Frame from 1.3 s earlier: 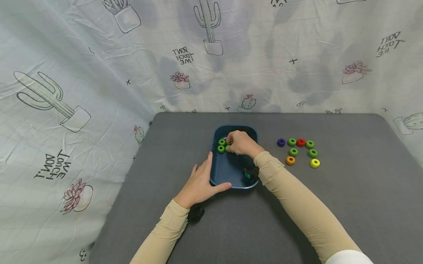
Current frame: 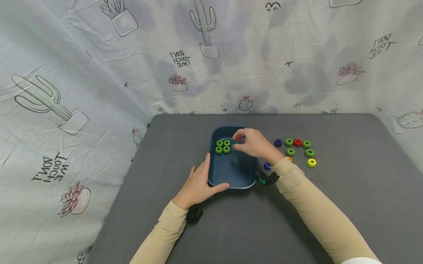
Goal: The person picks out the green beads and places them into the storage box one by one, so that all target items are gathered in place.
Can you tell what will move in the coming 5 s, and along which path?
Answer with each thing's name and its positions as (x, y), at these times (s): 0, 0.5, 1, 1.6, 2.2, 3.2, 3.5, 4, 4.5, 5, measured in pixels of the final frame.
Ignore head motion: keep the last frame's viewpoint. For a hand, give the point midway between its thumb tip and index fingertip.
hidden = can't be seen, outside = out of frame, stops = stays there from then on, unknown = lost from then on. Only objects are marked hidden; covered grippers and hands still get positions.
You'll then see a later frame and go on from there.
green bead: (290, 152) (290, 152) (290, 152) (290, 152) (290, 152) (289, 152) (289, 151) (289, 149) (280, 148) (267, 149)
right hand: (232, 144) (239, 148) (250, 153) (268, 152) (281, 148) (289, 151) (287, 152) (287, 150) (278, 149) (264, 151)

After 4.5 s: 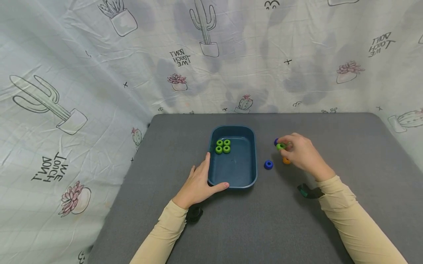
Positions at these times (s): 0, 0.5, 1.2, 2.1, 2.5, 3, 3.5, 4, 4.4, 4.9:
green bead: (280, 147) (267, 148) (249, 147) (225, 146) (221, 146) (219, 152) stops
right hand: (279, 148) (264, 150) (246, 150) (220, 148) (216, 147) (215, 153) (214, 154) (215, 152) stops

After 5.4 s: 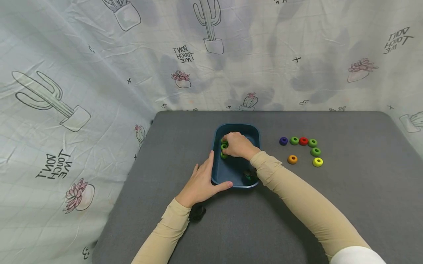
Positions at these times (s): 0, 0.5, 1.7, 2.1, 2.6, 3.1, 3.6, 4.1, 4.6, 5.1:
green bead: (316, 152) (316, 152) (316, 152) (316, 152) (316, 152) (316, 152) (316, 152) (314, 153) (306, 149) (288, 151)
right hand: (220, 146) (224, 140) (262, 141) (279, 144) (298, 146) (310, 149) (313, 152) (312, 152) (302, 149) (285, 151)

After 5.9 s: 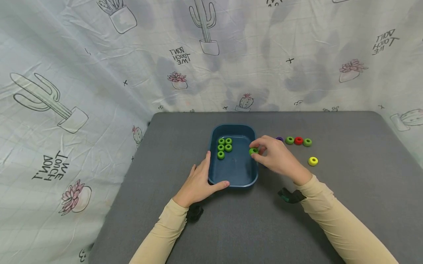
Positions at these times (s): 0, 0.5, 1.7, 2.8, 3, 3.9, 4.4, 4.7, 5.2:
green bead: (254, 152) (243, 148) (227, 144) (226, 154) stops
right hand: (250, 153) (239, 151) (223, 144) (223, 152) (224, 147) (239, 146) (253, 147) (264, 144) (278, 139)

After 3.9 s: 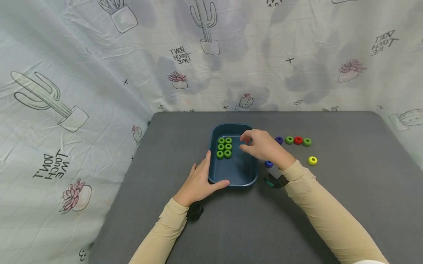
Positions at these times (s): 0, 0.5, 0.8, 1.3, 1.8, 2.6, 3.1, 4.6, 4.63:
green bead: (289, 140) (289, 140) (289, 140) (289, 140) (290, 139) (289, 144) (290, 147) (252, 155) (251, 156)
right hand: (239, 145) (252, 146) (264, 143) (278, 139) (281, 139) (282, 143) (285, 148) (249, 157) (248, 158)

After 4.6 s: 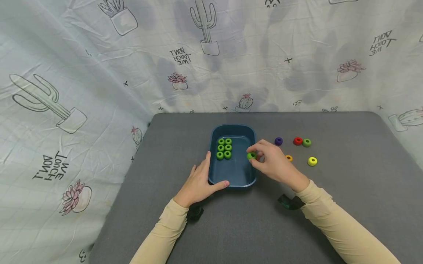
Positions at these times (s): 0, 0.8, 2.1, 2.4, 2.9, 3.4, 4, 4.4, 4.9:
green bead: (251, 156) (229, 153) (218, 158) (218, 158) (218, 160) stops
right hand: (247, 158) (226, 156) (215, 160) (213, 160) (215, 159) (216, 153) (227, 146) (240, 146) (264, 143)

